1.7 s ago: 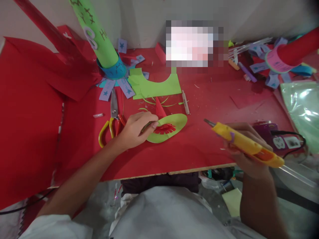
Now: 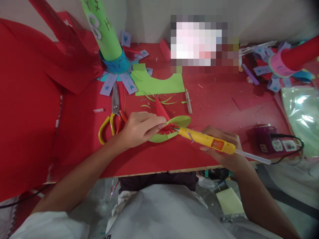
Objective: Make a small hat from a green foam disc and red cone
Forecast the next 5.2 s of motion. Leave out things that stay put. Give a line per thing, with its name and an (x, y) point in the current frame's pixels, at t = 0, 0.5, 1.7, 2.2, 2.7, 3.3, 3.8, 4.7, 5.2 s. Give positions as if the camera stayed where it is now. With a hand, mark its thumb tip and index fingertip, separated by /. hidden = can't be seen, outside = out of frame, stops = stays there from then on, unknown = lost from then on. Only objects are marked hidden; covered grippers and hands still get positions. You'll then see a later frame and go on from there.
yellow hot glue gun: (206, 140) (204, 141) (199, 148) (198, 152) (194, 156) (194, 157) (191, 162) (185, 167) (212, 133)
right hand: (195, 144)/(200, 143) (195, 145)/(195, 139) (197, 147)/(199, 148) (203, 149)/(200, 151) (198, 151)/(197, 154) (198, 152)/(198, 157) (195, 156)/(199, 161) (189, 162)/(184, 156) (213, 140)/(212, 128)

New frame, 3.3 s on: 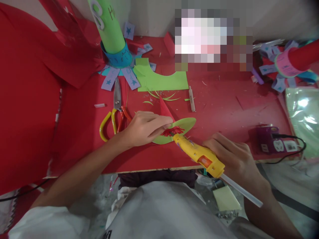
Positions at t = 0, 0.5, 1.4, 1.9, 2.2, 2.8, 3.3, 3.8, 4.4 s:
yellow hot glue gun: (198, 155) (196, 159) (189, 165) (215, 131) (211, 128) stops
left hand: (167, 125)/(170, 125) (166, 125)/(170, 125) (165, 123)/(168, 123) (165, 121)/(166, 126) (165, 121)/(167, 125) (168, 124)/(170, 128) (168, 124)/(177, 122) (169, 125)/(179, 122) (168, 125)/(179, 120)
right hand: (202, 150)/(202, 155) (199, 154)/(203, 159) (192, 160)/(187, 153) (215, 138)/(214, 126) (222, 145)/(222, 133) (177, 144)/(172, 133) (178, 143)/(173, 130) (178, 142)/(173, 129) (180, 144)/(175, 133)

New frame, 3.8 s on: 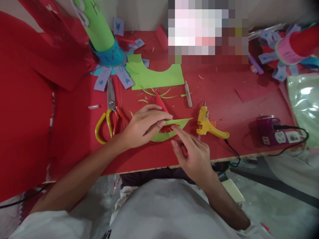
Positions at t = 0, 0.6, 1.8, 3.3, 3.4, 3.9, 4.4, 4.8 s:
left hand: (164, 123)/(174, 120) (163, 124)/(174, 117) (165, 123)/(166, 126) (163, 122)/(167, 125) (163, 122)/(167, 125) (164, 122)/(167, 125) (162, 120)/(166, 124) (161, 118)/(163, 121)
right hand: (174, 140)/(169, 127) (176, 142)/(171, 131) (172, 141)/(167, 130) (166, 145)/(161, 135) (165, 145)/(160, 135) (164, 145)/(159, 133) (168, 147)/(168, 154) (175, 145)/(195, 164)

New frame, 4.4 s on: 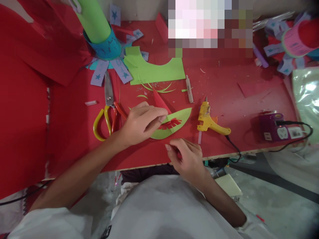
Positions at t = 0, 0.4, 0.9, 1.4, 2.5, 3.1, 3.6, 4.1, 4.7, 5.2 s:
small hat with green foam brim and red cone: (167, 120) (168, 118) (167, 116) (167, 117) (168, 115) (170, 113) (170, 113) (169, 112) (169, 113) (168, 116)
left hand: (162, 116)/(166, 120) (161, 114)/(163, 117) (160, 112)/(163, 115) (159, 112)/(162, 115) (169, 119)/(163, 101) (164, 115)/(164, 90) (162, 112)/(162, 90) (162, 110)/(161, 90) (165, 112)/(163, 91) (161, 113)/(164, 104)
right hand: (169, 144)/(168, 151) (176, 142)/(196, 160) (178, 141)/(180, 148) (163, 147)/(160, 149) (185, 105)/(174, 101) (189, 106)/(181, 101) (189, 106)/(181, 102) (191, 106)/(183, 102) (189, 107)/(181, 103) (195, 114)/(190, 106)

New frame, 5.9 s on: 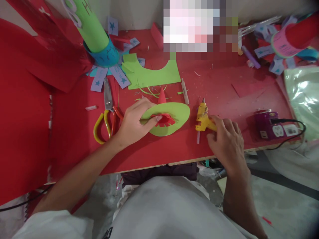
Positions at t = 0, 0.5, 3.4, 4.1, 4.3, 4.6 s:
small hat with green foam brim and red cone: (164, 117) (165, 119) (167, 123) stops
yellow hot glue gun: (205, 120) (236, 139) hidden (207, 128) (208, 129) (208, 131)
left hand: (160, 115)/(157, 114) (160, 117)/(161, 115) (162, 120)/(165, 121) stops
right hand: (213, 133)/(208, 117) (210, 140)/(216, 136) unknown

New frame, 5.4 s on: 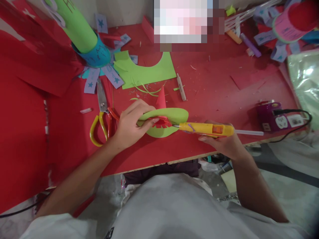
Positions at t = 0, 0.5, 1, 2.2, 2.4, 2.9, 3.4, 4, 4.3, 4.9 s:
small hat with green foam brim and red cone: (162, 118) (162, 118) (162, 117) (162, 118) (163, 118) (163, 118) (163, 112) (164, 113) stops
yellow hot glue gun: (206, 129) (207, 127) (204, 128) (204, 118) stops
left hand: (159, 118)/(155, 114) (159, 117)/(156, 115) (157, 116)/(155, 114) (156, 116)/(154, 116) (156, 116)/(154, 116) (157, 117)/(152, 116) (155, 116)/(148, 112) (161, 118)/(152, 112) (159, 117)/(153, 114) (163, 122)/(155, 100)
right hand: (195, 136)/(200, 137) (195, 134)/(201, 137) (193, 135)/(199, 136) (212, 127)/(206, 112) (215, 126)/(208, 108) (167, 123)/(180, 100) (172, 120)/(175, 114) (174, 118)/(174, 119) (174, 119)/(174, 122) (173, 119)/(175, 122)

